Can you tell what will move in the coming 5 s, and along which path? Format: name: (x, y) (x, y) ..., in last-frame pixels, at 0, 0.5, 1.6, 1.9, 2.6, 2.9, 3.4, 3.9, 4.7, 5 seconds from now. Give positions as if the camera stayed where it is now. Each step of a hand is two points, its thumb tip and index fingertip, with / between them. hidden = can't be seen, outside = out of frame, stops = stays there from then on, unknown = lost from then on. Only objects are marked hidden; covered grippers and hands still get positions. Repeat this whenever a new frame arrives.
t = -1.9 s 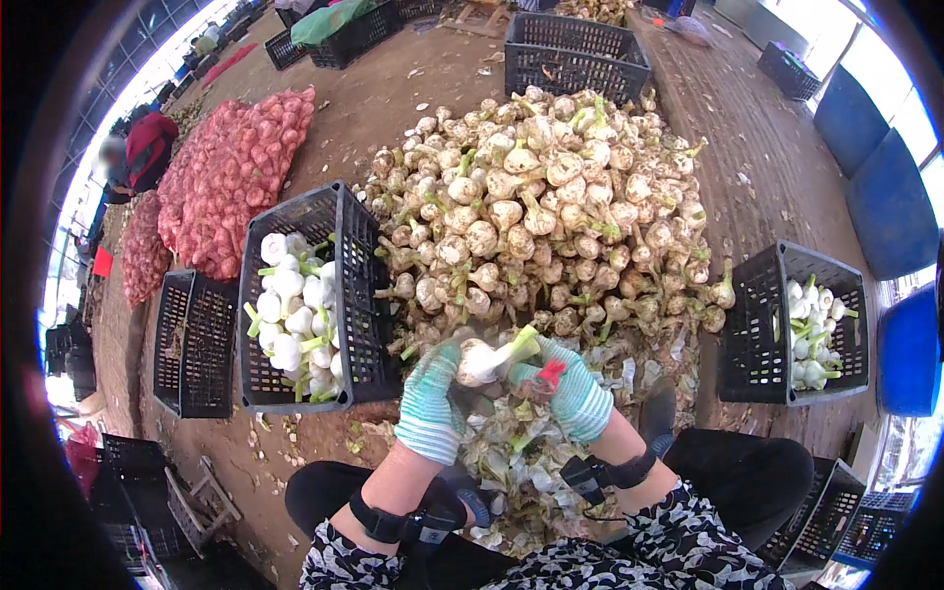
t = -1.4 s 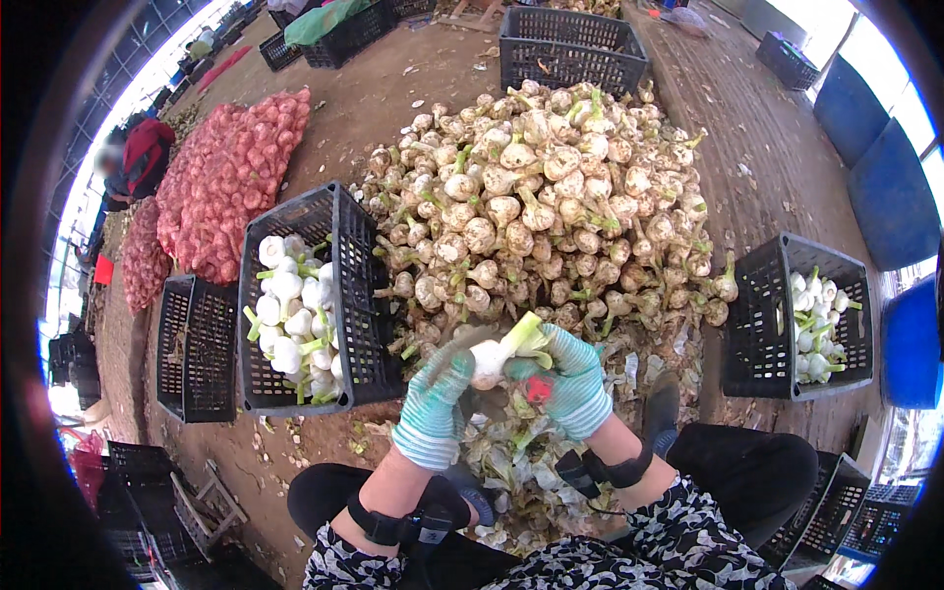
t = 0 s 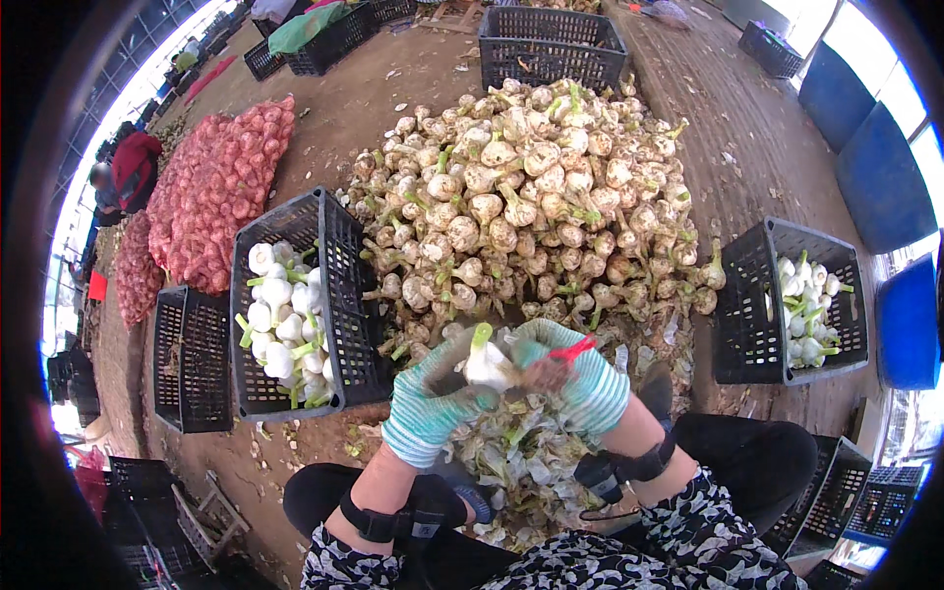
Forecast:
small knife with red-wrapped handle: (543, 372) (553, 377) (540, 366) (507, 370) (526, 397) (583, 376) (602, 451) (594, 574) (587, 580) outside
garlic bulb with green stalk: (488, 364) (489, 363) (492, 362) (468, 357) (518, 367) (549, 363) (608, 490) outside outside outside
left hand: (495, 392)/(478, 334) (499, 393)/(479, 334) (494, 388)/(485, 334) (453, 345)/(474, 325) (512, 356)/(507, 312) (528, 349)/(511, 294) (602, 477)/(589, 387) outside outside outside
right hand: (526, 331)/(507, 336) (528, 360)/(518, 349) (525, 353)/(522, 332) (492, 373)/(492, 353) (525, 385)/(535, 357) (565, 360)/(567, 346) (637, 386)/(593, 397) (604, 559)/(590, 545) (579, 573)/(565, 565) outside

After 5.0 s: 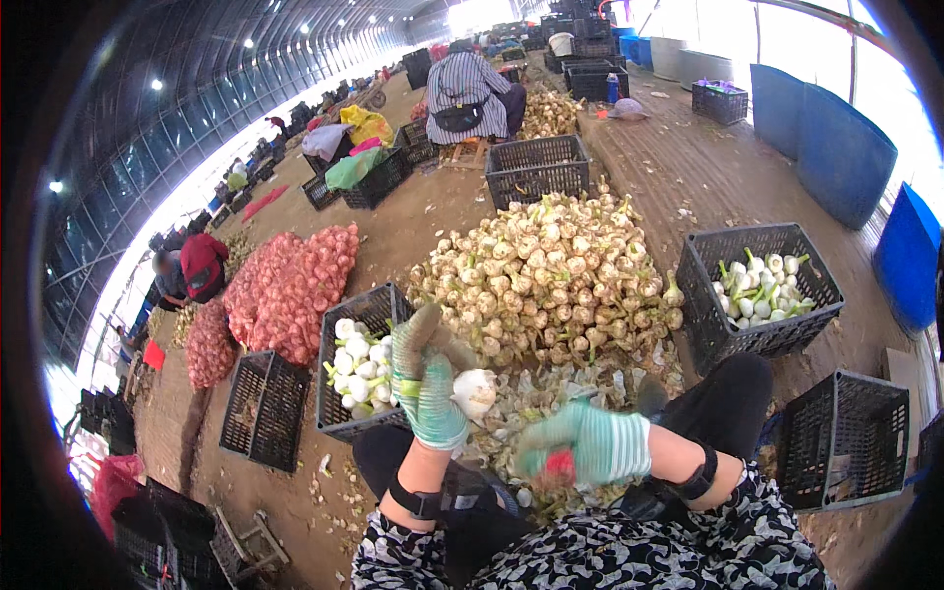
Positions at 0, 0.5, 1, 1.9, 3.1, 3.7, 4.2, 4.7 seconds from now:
small knife with red-wrapped handle: (555, 469) (557, 396) (558, 415) (544, 421) (557, 393) (561, 320) (523, 329) (530, 324)
garlic bulb with green stalk: (472, 391) (489, 399) (484, 392) (504, 395) (522, 414) (509, 363) (500, 327) (503, 324)
left hand: (443, 358)/(430, 316) (457, 362)/(451, 317) (446, 336)/(458, 319) (473, 335)/(485, 325) (492, 347)/(524, 333) (485, 312)/(514, 302) (479, 288)/(503, 285) (488, 302)/(509, 297)
right hand: (531, 402)/(521, 408) (533, 389)/(526, 362) (525, 411)/(511, 401) (536, 402)/(526, 378) (560, 355)/(541, 355) (558, 301)/(545, 292) (524, 320)/(520, 308) (516, 318)/(512, 303)

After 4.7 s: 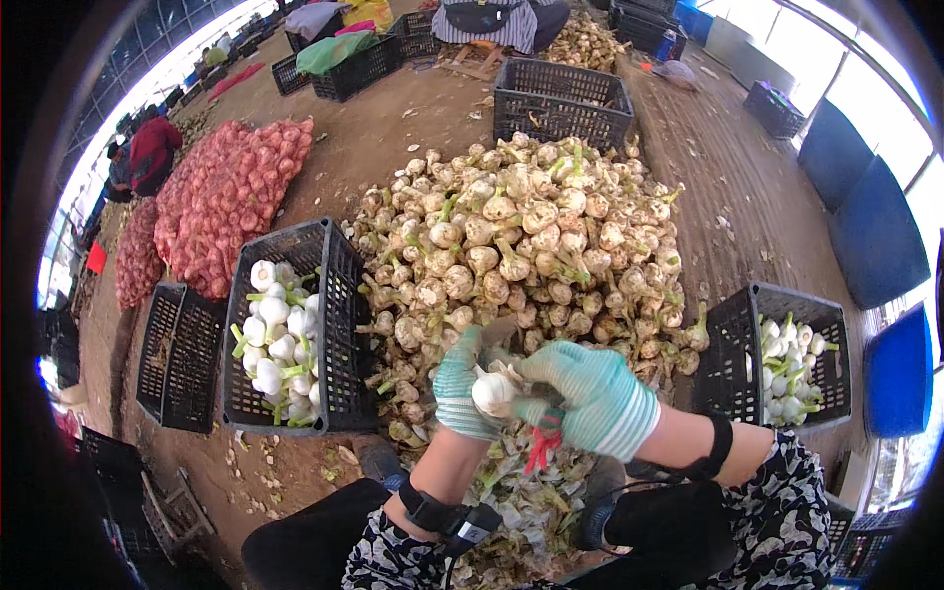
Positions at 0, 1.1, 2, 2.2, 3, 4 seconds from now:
small knife with red-wrapped handle: (547, 428) (731, 387) (662, 372) (648, 374) (624, 391) (596, 417)
garlic bulb with green stalk: (494, 391) (748, 344) hidden hidden hidden hidden
garlic bulb with green stalk: hidden hidden (625, 376) (614, 362) (598, 378) (592, 394)
left hand: (470, 329)/(506, 324) (604, 344)/(591, 322) (614, 362)/(623, 366) (628, 378)/(601, 343) (593, 375)/(579, 356) (595, 403)/(594, 387)
right hand: (524, 408)/(522, 372) (719, 365)/(721, 328) (645, 363)/(639, 334) (650, 344)/(636, 337) (616, 382)/(623, 368) (605, 417)/(595, 400)

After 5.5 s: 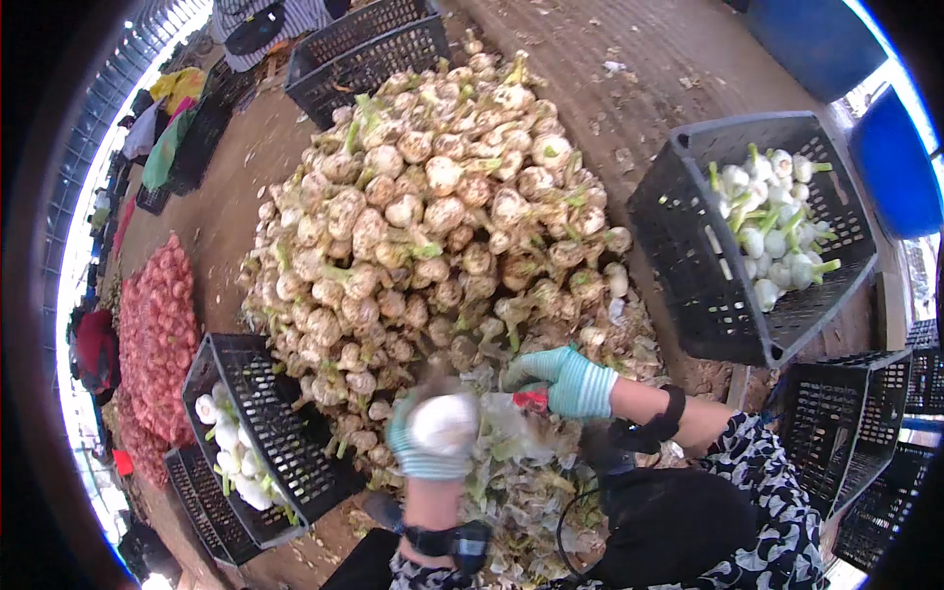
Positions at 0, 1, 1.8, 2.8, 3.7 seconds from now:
small knife with red-wrapped handle: (531, 398) (514, 405) (537, 388) (549, 331) (547, 402)
left hand: (403, 396)/(424, 378) (471, 396)/(484, 369) (524, 411)/(470, 379) (493, 430)/(488, 373) (501, 410)/(484, 367)
right hand: (526, 399)/(507, 372) (520, 377)/(495, 366) (509, 378)/(501, 356) (542, 332)/(541, 318) (527, 391)/(528, 383)

